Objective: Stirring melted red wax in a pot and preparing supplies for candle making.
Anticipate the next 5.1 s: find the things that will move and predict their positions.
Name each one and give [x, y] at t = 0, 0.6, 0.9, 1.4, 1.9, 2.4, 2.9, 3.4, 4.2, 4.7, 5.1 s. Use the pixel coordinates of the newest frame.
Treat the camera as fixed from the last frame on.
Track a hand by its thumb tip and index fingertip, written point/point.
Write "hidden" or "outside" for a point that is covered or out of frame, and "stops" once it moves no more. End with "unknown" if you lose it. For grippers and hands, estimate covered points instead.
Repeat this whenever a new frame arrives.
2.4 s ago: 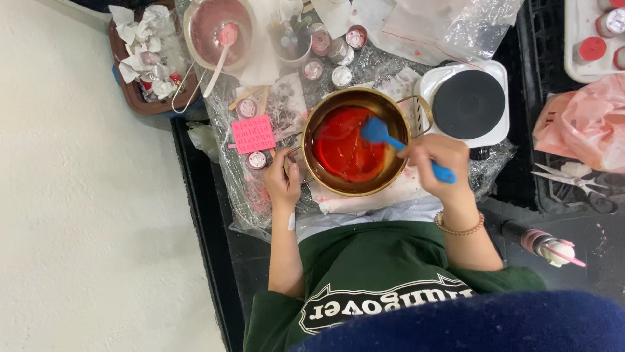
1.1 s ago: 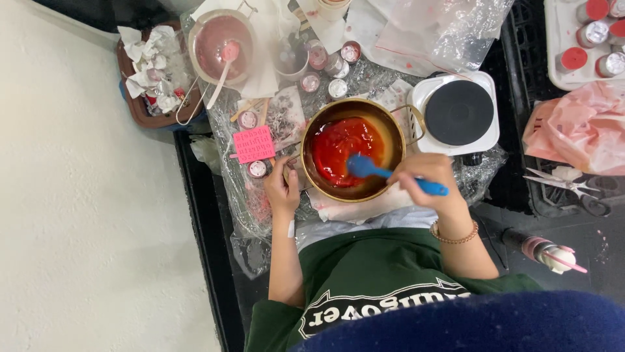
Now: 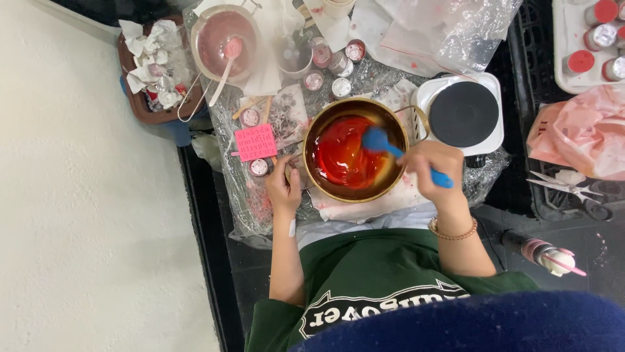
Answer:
blue silicone spatula: [402, 155] [386, 178] [384, 176] [397, 168] [397, 169] [397, 169] [395, 170] stops
left hand: [295, 167]/[292, 157] [294, 166]/[292, 156] [295, 166]/[291, 155] [293, 109]/[288, 97] [294, 94]/[289, 97] [295, 90]/[293, 92] [299, 85]/[294, 80] [297, 82]/[294, 81] [302, 105]/[302, 100] [304, 101]/[301, 102] [300, 95]/[297, 89]
right hand: [414, 152]/[408, 167] [399, 173]/[398, 183] [390, 176]/[389, 182] [411, 158]/[407, 176] [410, 163]/[408, 180] [410, 163]/[408, 180] [406, 165]/[405, 180] [405, 166]/[400, 176] [403, 165]/[399, 176] [400, 166]/[393, 172] [399, 166]/[393, 173]

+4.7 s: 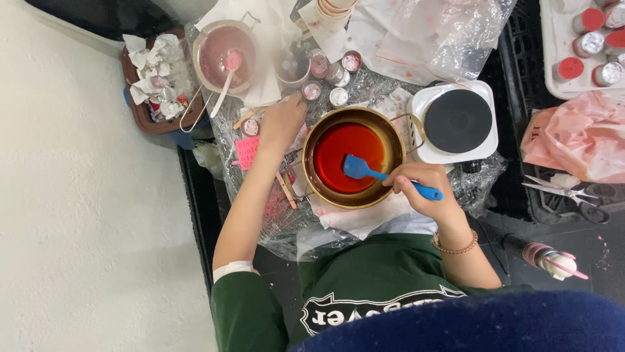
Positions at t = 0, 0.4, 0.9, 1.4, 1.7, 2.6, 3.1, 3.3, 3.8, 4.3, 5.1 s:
left hand: [302, 113]/[300, 114] [298, 107]/[296, 102] [304, 116]/[301, 113] [332, 140]/[325, 138] [293, 119]/[294, 115] [290, 124]/[292, 122] [309, 119]/[304, 113] [330, 143]/[334, 136] [291, 119]/[293, 119] [291, 121]/[292, 124] [302, 135]/[299, 130]

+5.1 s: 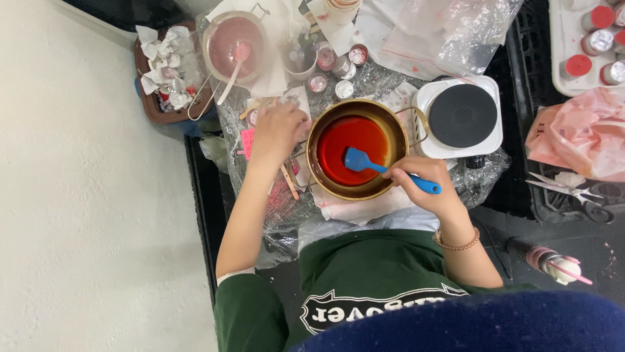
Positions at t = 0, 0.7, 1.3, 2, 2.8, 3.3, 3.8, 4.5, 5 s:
left hand: [307, 127]/[304, 123] [298, 136]/[295, 135] [369, 81]/[374, 81] [372, 78]/[370, 79] [375, 74]/[379, 72] [367, 74]/[375, 67] [370, 85]/[371, 82] [370, 82]/[368, 85] [371, 81]/[370, 70]

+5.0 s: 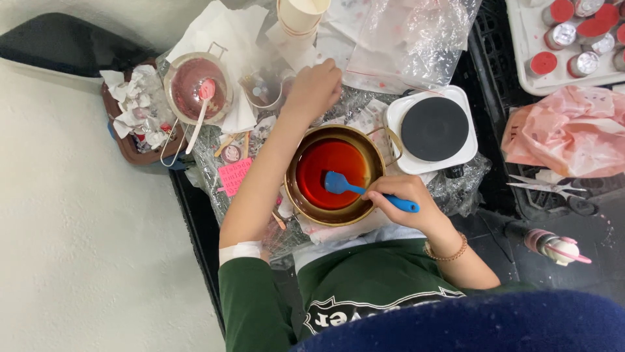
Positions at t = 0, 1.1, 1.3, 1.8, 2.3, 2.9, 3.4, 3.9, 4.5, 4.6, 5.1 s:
left hand: [340, 97]/[337, 87] [340, 90]/[340, 91] [333, 83]/[331, 78] [315, 152]/[314, 147] [339, 105]/[344, 104] [350, 98]/[345, 94] [346, 98]/[347, 95] [347, 103]/[348, 100] [346, 102]/[346, 100] [347, 103]/[347, 101] [349, 100]/[351, 96]
right hand: [370, 193]/[368, 197] [368, 196]/[368, 198] [367, 194]/[368, 197] [371, 188]/[368, 192] [379, 189]/[378, 196] stops

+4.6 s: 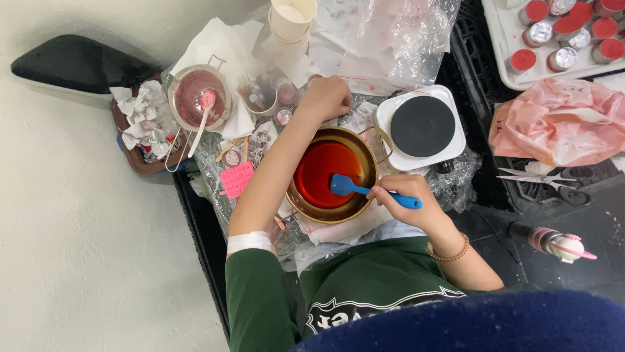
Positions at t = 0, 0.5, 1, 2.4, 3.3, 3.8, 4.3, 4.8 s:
blue silicone spatula: [374, 194] [375, 193] [374, 194] [370, 192] [370, 192] [357, 188] [346, 187] [368, 177]
left hand: [344, 109]/[344, 107] [346, 106]/[348, 102] [346, 102]/[345, 98] [319, 155]/[319, 148] [307, 153]/[316, 153] [322, 151]/[323, 143] [322, 152]/[325, 145] [306, 144]/[310, 133]
right hand: [374, 188]/[375, 199] [376, 188]/[373, 198] [374, 189]/[372, 199] [369, 188]/[368, 195] [369, 188]/[367, 194] [354, 184]/[346, 151] [342, 183]/[331, 166] [369, 173]/[364, 165]

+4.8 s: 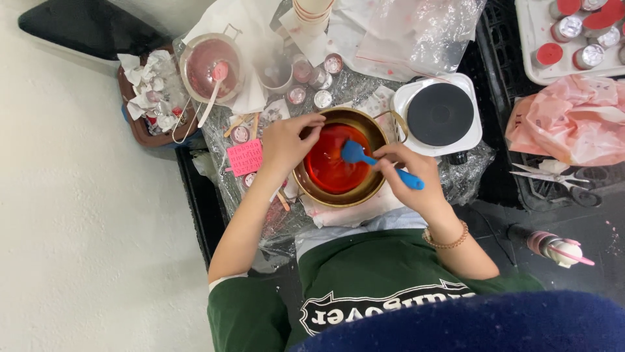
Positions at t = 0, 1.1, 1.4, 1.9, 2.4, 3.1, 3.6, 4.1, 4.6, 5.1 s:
blue silicone spatula: [381, 165] [397, 184] [398, 184] [394, 179] [385, 177] stops
left hand: [318, 127]/[323, 116] [294, 125]/[294, 119] [283, 131]/[284, 124] [273, 198]/[265, 188] [276, 182]/[266, 170] [278, 178]/[275, 176] [284, 170]/[280, 170] [276, 163]/[276, 158] [287, 156]/[282, 155] [281, 161]/[275, 158]
right hand: [383, 161]/[378, 152] [405, 171]/[398, 173] [406, 170]/[398, 172] [404, 164]/[395, 170] [393, 172]/[388, 173] stops

